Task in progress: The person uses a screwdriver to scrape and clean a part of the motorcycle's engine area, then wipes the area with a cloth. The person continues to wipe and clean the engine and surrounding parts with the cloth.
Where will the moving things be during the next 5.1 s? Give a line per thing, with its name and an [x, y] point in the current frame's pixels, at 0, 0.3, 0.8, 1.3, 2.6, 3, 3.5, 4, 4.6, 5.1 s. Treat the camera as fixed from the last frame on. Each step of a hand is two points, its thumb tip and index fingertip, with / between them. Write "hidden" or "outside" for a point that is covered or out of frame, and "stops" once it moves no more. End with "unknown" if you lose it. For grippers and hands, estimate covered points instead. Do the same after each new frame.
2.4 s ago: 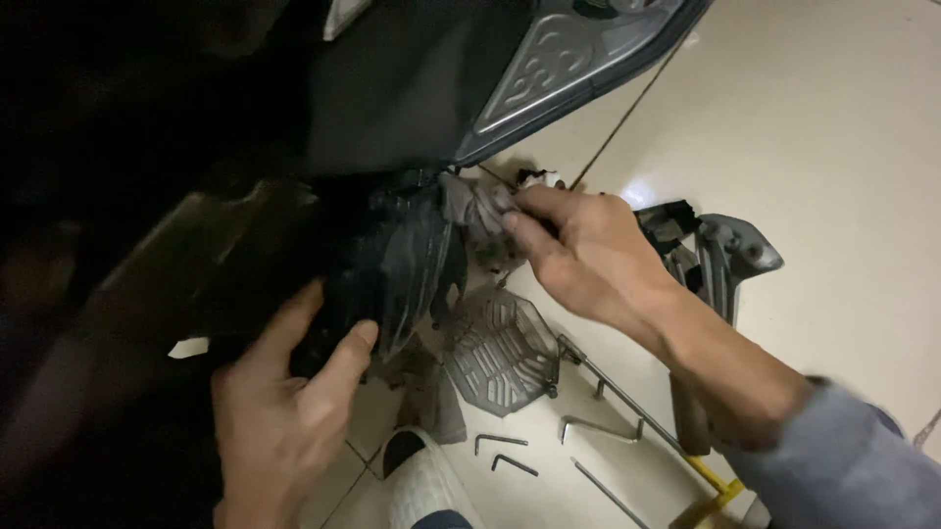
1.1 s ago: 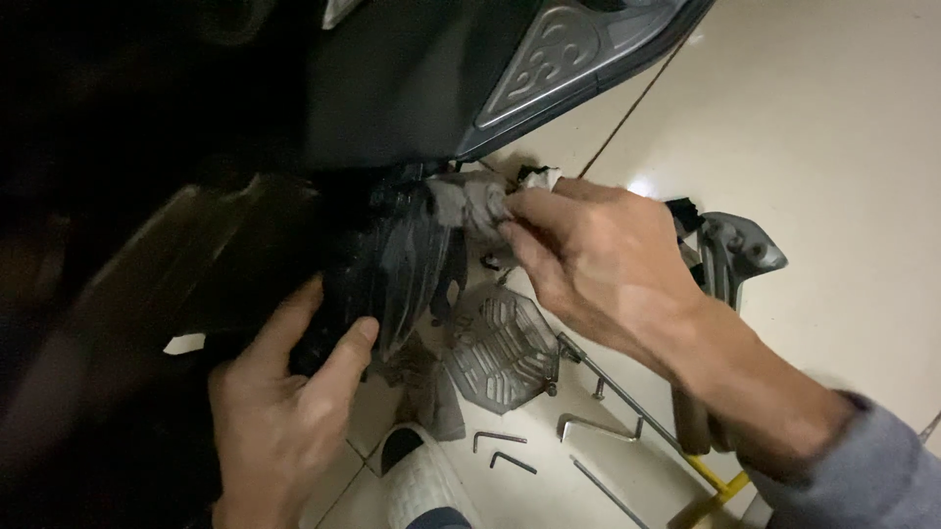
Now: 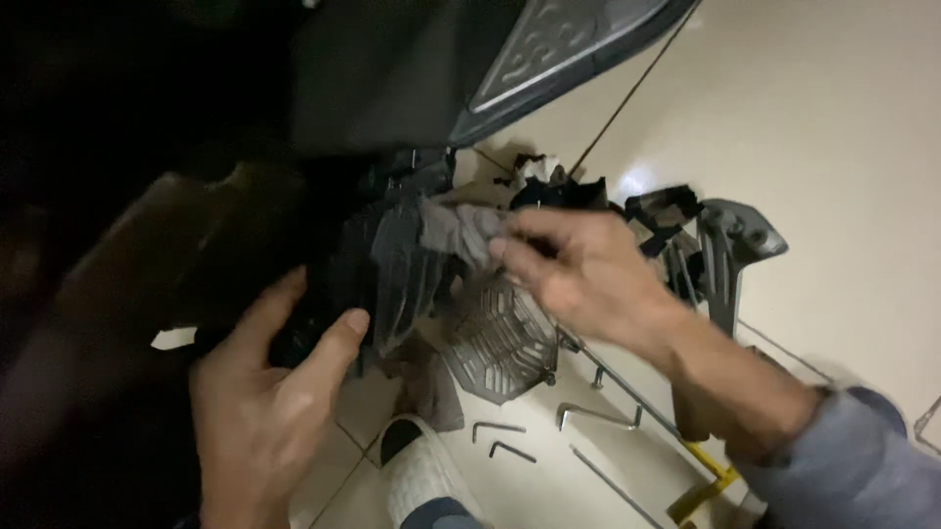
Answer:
grey cloth: [462, 232] [457, 226] [456, 216] [467, 254] [455, 228] [462, 258] [461, 240] [456, 238] [539, 255] [495, 277]
yellow-handled screwdriver: hidden hidden hidden hidden hidden hidden [522, 276] [509, 263] [531, 289] [550, 312]
left hand: [351, 316]/[317, 275] [355, 313]/[322, 273] [355, 311]/[310, 275] [354, 312]/[300, 276] [357, 313]/[307, 273] [353, 311]/[309, 271] [362, 311]/[311, 271] [364, 312]/[312, 273] [353, 312]/[288, 265] [320, 302]/[241, 245]
right hand: [505, 251]/[486, 259] [492, 241]/[483, 237] [486, 219]/[475, 205] [511, 262]/[496, 269] [490, 234]/[484, 248] [495, 281]/[471, 276] [501, 249]/[497, 274] [489, 244]/[484, 212] [576, 282]/[546, 259] [525, 333]/[513, 300]

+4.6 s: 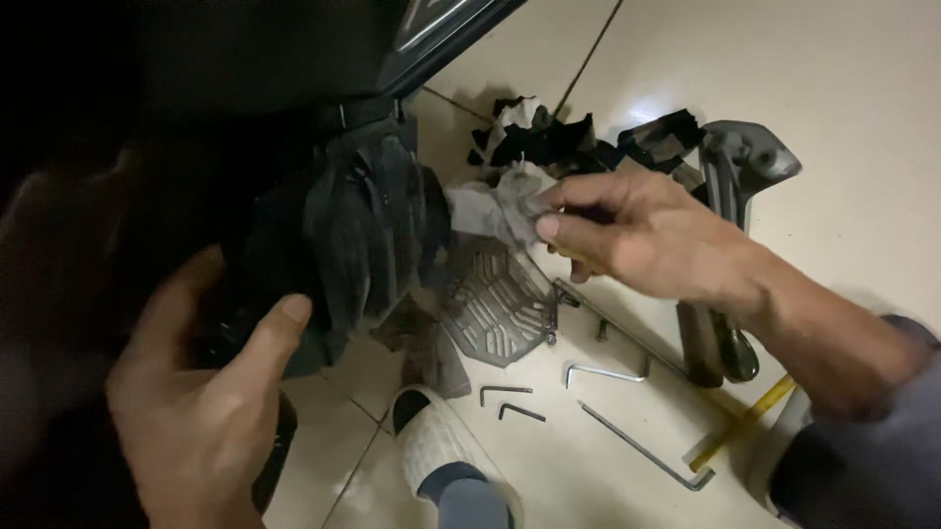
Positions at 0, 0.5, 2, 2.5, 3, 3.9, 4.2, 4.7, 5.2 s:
grey cloth: [500, 209] [449, 240] [389, 215] [394, 238] [365, 288] [319, 273] [324, 248] [319, 302] [324, 284]
yellow-handled screwdriver: [507, 251] [548, 274] hidden hidden hidden hidden hidden hidden hidden
left hand: [295, 295]/[222, 253] [238, 291]/[147, 238] [89, 253]/[20, 209] [95, 257]/[32, 208] [104, 263]/[29, 207] [127, 266]/[70, 220] [126, 267]/[70, 223] [120, 262]/[63, 215] [130, 266]/[71, 216]
right hand: [542, 235]/[512, 213] [486, 298]/[476, 263] [440, 258]/[421, 224] [443, 292]/[421, 249] [447, 325]/[412, 288] [395, 274]/[370, 265] [407, 238]/[386, 240] [392, 304]/[363, 299] [418, 285]/[374, 285]

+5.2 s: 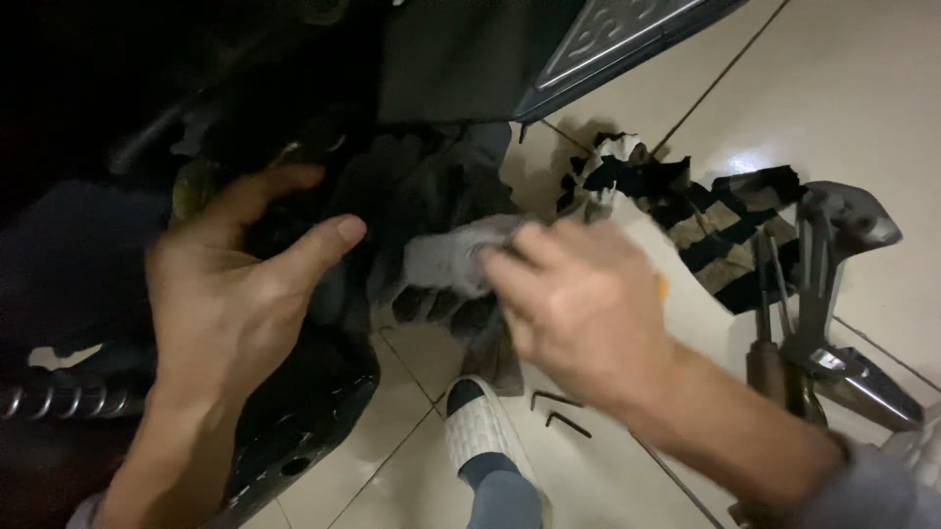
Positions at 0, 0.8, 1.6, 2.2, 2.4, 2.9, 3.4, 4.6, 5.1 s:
grey cloth: [453, 257] [631, 246] [599, 342] [670, 449] [644, 416] [646, 373] [431, 274] [431, 345] [395, 304]
yellow-handled screwdriver: hidden hidden hidden [713, 333] [680, 359] stops
left hand: [345, 217]/[315, 180] [347, 232]/[296, 177] [555, 365]/[556, 318] [602, 470]/[649, 464] [600, 429]/[629, 420] [517, 401]/[523, 372] [312, 330]/[346, 277] [307, 315]/[363, 289] [288, 308]/[352, 271]
right hand: [522, 273]/[488, 266] [660, 282]/[643, 269] [658, 428]/[625, 401] [741, 389]/[718, 335] [693, 391]/[672, 336] [645, 360]/[634, 318] [430, 325]/[413, 282] [468, 401]/[409, 350] [416, 329]/[398, 274]

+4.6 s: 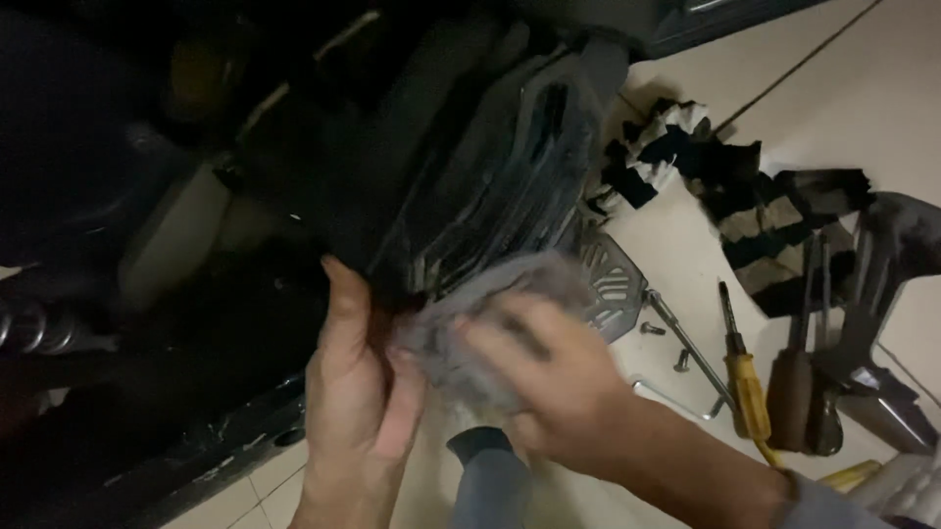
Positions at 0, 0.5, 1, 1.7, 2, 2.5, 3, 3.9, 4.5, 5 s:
grey cloth: [485, 320] [475, 269] [470, 313] [486, 266] [488, 258] [487, 260] [484, 263] [509, 257] [547, 151] [520, 132]
left hand: [343, 266]/[406, 241] [325, 254]/[394, 216] [324, 256]/[384, 220] [344, 265]/[411, 253] [345, 272]/[402, 234] [332, 262]/[406, 241] [322, 264]/[375, 228] [264, 229]/[310, 181] [298, 265]/[284, 208] [273, 240]/[347, 230]
right hand: [520, 390]/[463, 324] [501, 305]/[482, 230] [468, 360]/[440, 315] [437, 370]/[412, 329] [452, 327]/[437, 280] [439, 330]/[414, 298] [544, 316]/[478, 231] [523, 330]/[461, 279] [583, 219]/[531, 155] [512, 305]/[457, 218]

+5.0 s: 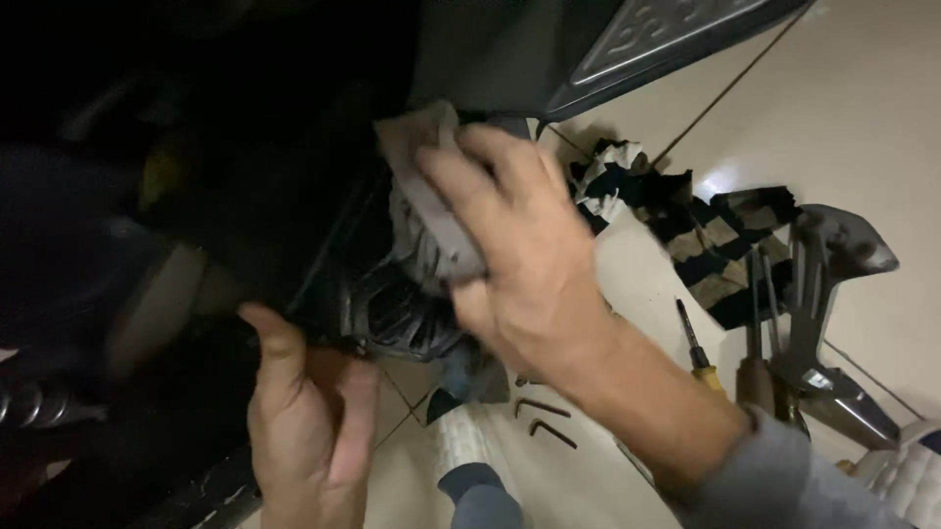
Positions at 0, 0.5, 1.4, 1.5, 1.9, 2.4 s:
grey cloth: [429, 198] [407, 262] [385, 318] [416, 256] [402, 311] [559, 208]
left hand: [241, 302]/[312, 285] [257, 313]/[313, 255] [265, 316]/[331, 254] [273, 308]/[330, 254] [261, 314]/[326, 261] [279, 320]/[330, 277]
right hand: [437, 340]/[387, 271] [446, 299]/[408, 217] [412, 324]/[393, 261] [443, 277]/[430, 229] [456, 316]/[416, 240] [570, 231]/[559, 198]

